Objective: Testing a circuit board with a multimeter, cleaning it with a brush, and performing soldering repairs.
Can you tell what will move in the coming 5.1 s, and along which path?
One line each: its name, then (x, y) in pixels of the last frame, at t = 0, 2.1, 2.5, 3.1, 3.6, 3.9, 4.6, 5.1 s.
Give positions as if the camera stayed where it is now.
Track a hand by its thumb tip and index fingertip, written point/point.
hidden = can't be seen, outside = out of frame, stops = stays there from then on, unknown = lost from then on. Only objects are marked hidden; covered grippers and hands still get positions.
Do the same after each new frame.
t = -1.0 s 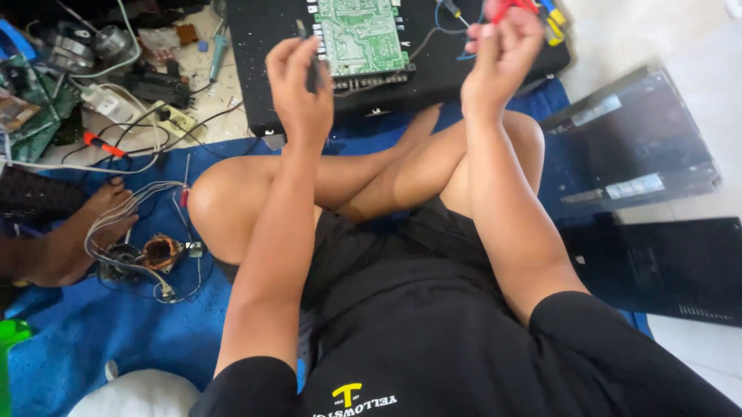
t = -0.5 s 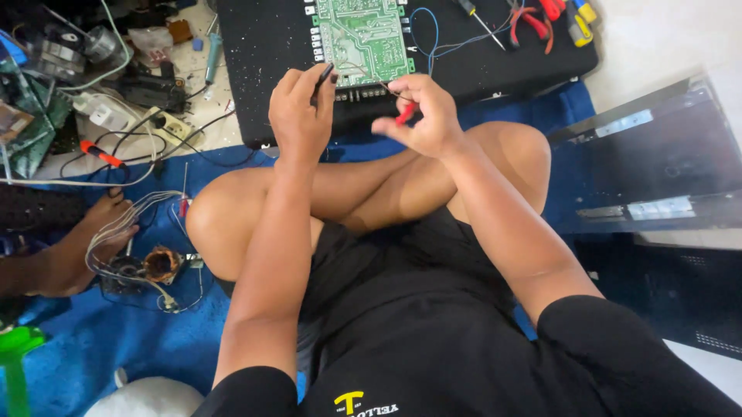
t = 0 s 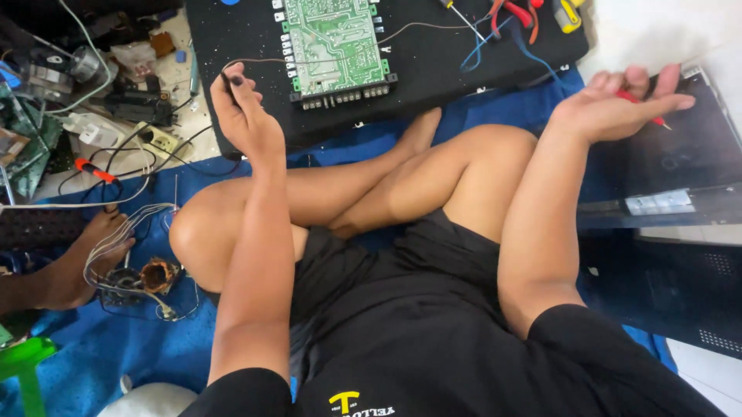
red multimeter probe: (641, 109) (426, 87) (412, 88) (413, 85) (423, 85) (417, 79) (385, 99) (368, 111)
black multimeter probe: (230, 90) hidden (296, 105) (289, 115) (283, 118) (289, 123) (286, 114) (292, 113)
right hand: (688, 109)/(671, 59) (406, 87)/(419, 82) (398, 86)/(403, 87) (400, 98)/(399, 71) (400, 81)/(398, 64) (401, 78)/(399, 65) (377, 100)/(375, 84) (358, 114)/(350, 102)

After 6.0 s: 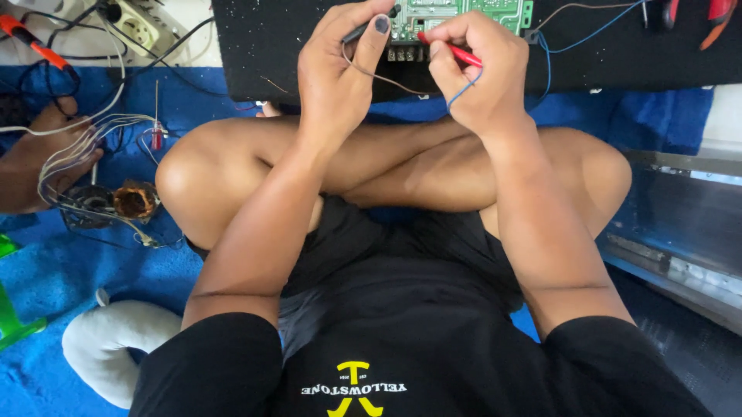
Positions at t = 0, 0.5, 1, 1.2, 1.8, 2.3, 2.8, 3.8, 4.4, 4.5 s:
black multimeter probe: (363, 29) (354, 34) (353, 41) (352, 41) (346, 31) (334, 29) (337, 21) (343, 28) (350, 31) (353, 29)
left hand: (383, 27)/(387, 6) (375, 28)/(384, 13) (373, 36)/(381, 22) (373, 35)/(380, 20) (368, 20)/(372, 5) (358, 11)/outside (360, 8)/outside (368, 18)/outside (369, 25)/(368, 11) (371, 24)/(370, 13)
right hand: (437, 45)/(434, 37) (442, 45)/(437, 38) (448, 45)/(446, 31) (447, 43)/(447, 32) (446, 48)/(448, 34) (445, 46)/(448, 29) (445, 44)/(448, 30) (453, 51)/(456, 28) (448, 41)/(448, 19) (450, 40)/(446, 17)

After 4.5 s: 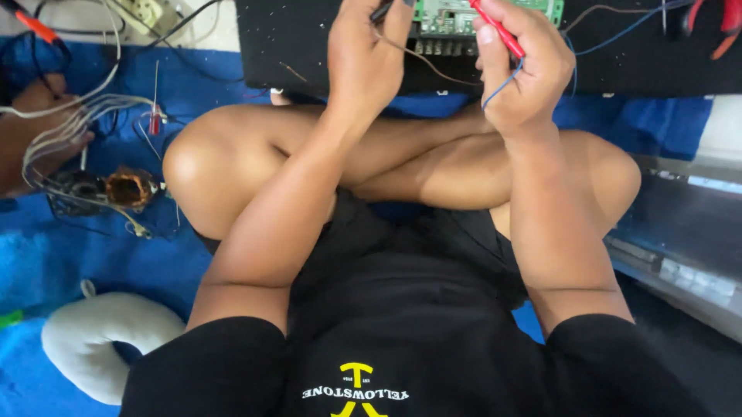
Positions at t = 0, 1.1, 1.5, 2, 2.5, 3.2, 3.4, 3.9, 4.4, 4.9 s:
red multimeter probe: (499, 30) (489, 25) (489, 25) (485, 25) (488, 23) (494, 24) (493, 26) (486, 21) stops
left hand: (403, 7)/outside (409, 8)/(411, 1) (412, 8)/(415, 1) (411, 12)/outside (416, 9)/outside (411, 7)/outside (411, 3)/outside outside stops
right hand: (485, 30)/(486, 6) (471, 21)/outside (471, 23)/outside (471, 25)/(472, 2) (475, 27)/(476, 1) (478, 27)/outside (481, 30)/(485, 1) (474, 28)/outside (468, 22)/outside (469, 24)/outside

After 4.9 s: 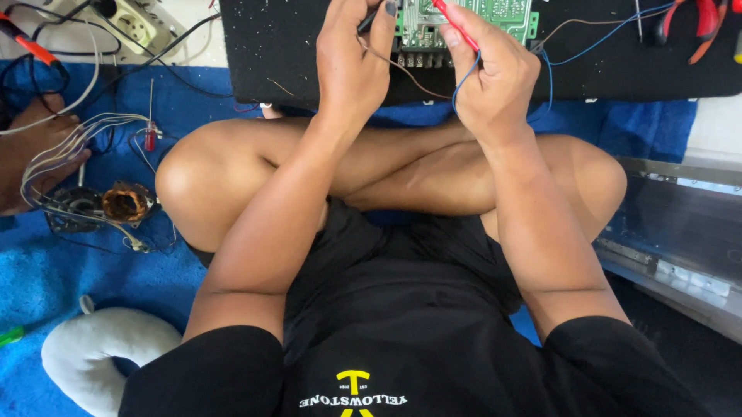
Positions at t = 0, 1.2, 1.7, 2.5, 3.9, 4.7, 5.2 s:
red multimeter probe: (457, 25) (463, 26) (463, 24) (458, 20) (471, 36) (460, 37) (477, 99)
black multimeter probe: (368, 21) (364, 12) (368, 14) (370, 13) (407, 37) (421, 15) hidden
left hand: (389, 11)/outside (384, 4)/outside (387, 6)/outside (390, 6)/outside (434, 18)/outside (422, 3)/outside (430, 77)/(467, 59)
right hand: (446, 30)/(452, 6) (452, 33)/(457, 7) (451, 27)/outside (449, 31)/outside (474, 47)/(481, 36) (482, 47)/(487, 33) (511, 6)/outside

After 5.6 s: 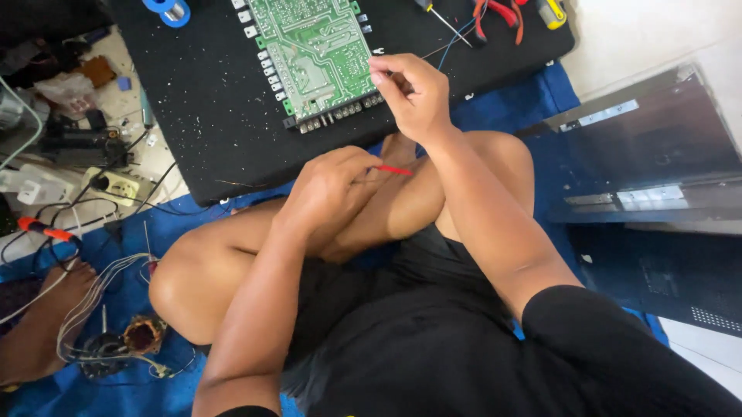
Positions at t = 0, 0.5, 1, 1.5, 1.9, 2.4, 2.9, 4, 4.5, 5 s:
red multimeter probe: (393, 170) hidden hidden hidden hidden hidden hidden (370, 128) (370, 128) hidden
left hand: (373, 182)/(379, 165) (365, 186)/(376, 168) (358, 177)/(362, 172) (363, 172)/(360, 170) (361, 192)/(350, 184) (376, 164)/(353, 150) (366, 162)/(340, 151) (368, 177)/(337, 166) (342, 150)/(318, 141) (368, 168)/(357, 149)
right hand: (376, 77)/(374, 64) (356, 77)/(353, 66) (364, 72)/(362, 62) (373, 68)/(371, 57) unknown

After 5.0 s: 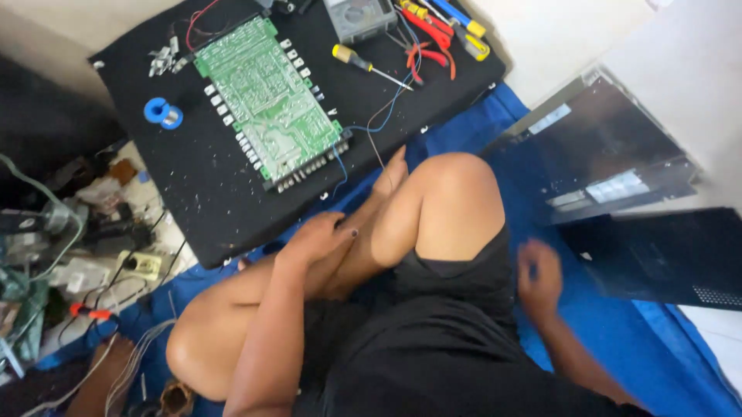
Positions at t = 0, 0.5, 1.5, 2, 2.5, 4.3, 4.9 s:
left hand: (350, 234)/(340, 218) (346, 218)/(337, 220) (349, 219)/(341, 202) (348, 220)/(341, 202) (348, 219)/(339, 200) (372, 234)/(355, 220) (374, 237)/(358, 225)
right hand: (520, 265)/(521, 254) outside outside outside outside unknown

